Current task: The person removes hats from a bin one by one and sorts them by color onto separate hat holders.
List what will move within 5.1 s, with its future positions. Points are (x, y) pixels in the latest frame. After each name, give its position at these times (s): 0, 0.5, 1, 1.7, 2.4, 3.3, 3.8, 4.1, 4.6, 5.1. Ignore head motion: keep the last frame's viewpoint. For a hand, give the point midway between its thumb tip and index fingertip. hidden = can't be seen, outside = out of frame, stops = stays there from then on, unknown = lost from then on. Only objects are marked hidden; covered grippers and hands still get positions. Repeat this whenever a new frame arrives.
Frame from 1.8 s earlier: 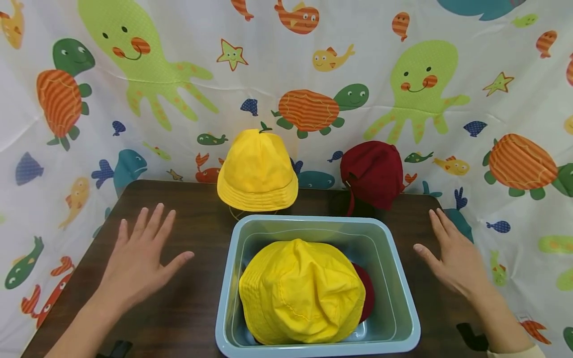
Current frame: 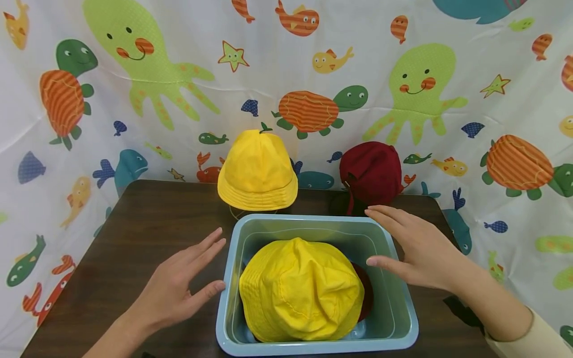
yellow bucket hat: (302, 288) (302, 288) (302, 288) (302, 288) (301, 289) (303, 288) (305, 285) (309, 282) (311, 272) (314, 258)
left hand: (212, 260) (215, 266) (217, 270) stops
right hand: (348, 234) (323, 247) (306, 254) (292, 264) (290, 268) (299, 261) (306, 252) (311, 247) (319, 237) (326, 218)

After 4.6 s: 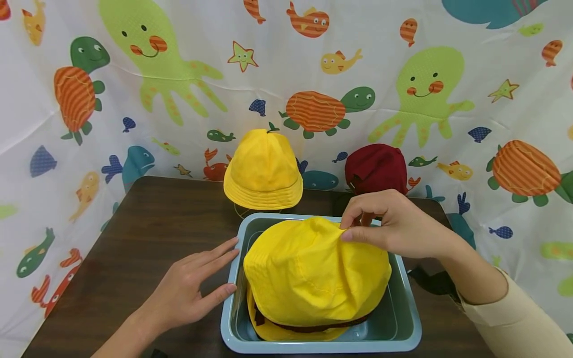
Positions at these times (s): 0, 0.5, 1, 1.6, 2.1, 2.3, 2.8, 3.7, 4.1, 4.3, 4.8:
yellow bucket hat: (317, 271) (320, 257) (319, 235) (311, 205) (305, 179) (305, 172) (296, 150) (279, 136) (272, 137) (268, 141) (265, 159)
right hand: (326, 236) (333, 217) (333, 189) (326, 153) (321, 123) (321, 115) (307, 93) (280, 86) (270, 90) (265, 96) (259, 113)

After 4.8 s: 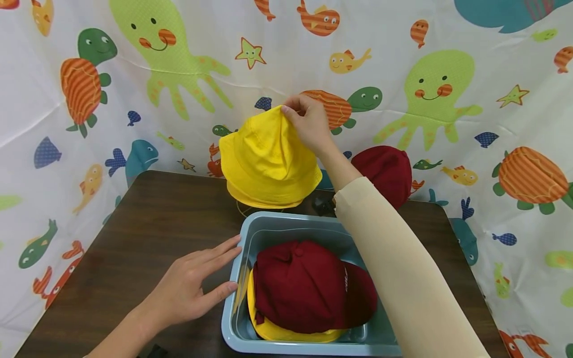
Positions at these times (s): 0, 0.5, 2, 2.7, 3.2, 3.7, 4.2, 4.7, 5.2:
right hand: (266, 111) (264, 116) (273, 137) (285, 171) (288, 199) (285, 234) (283, 249) (286, 263) (286, 266)

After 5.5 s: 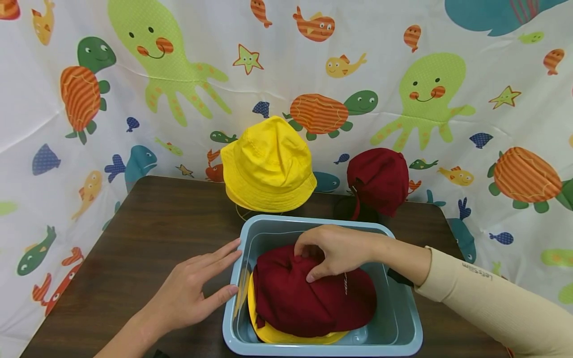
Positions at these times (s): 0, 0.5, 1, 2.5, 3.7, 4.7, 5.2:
maroon baseball cap: (312, 289) (312, 289) (313, 288) (315, 280) (328, 252) (367, 197) (385, 178)
right hand: (285, 268) (287, 266) (292, 262) (313, 247) (344, 214) (389, 155) (406, 135)

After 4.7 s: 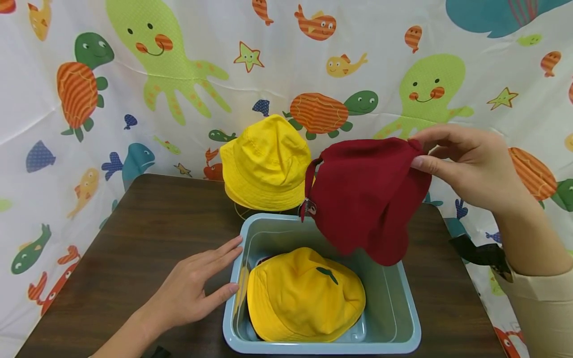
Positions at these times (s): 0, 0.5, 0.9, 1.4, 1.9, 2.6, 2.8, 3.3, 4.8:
maroon baseball cap: (368, 196) (386, 177) (402, 157) (411, 148) (409, 148) (402, 157) (398, 159) (389, 166) (381, 178)
right hand: (391, 155) (407, 135) (421, 113) (427, 104) (418, 111) (406, 122) (403, 125) (393, 132) (380, 148)

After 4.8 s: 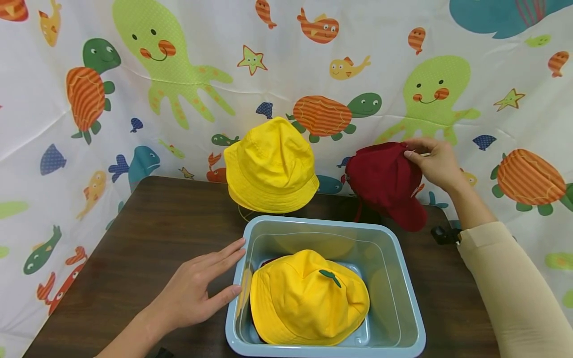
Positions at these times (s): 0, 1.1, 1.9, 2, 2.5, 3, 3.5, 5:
right hand: (384, 150) (383, 152) (384, 153) (383, 155) (374, 167) (358, 186) (340, 212) (309, 276)

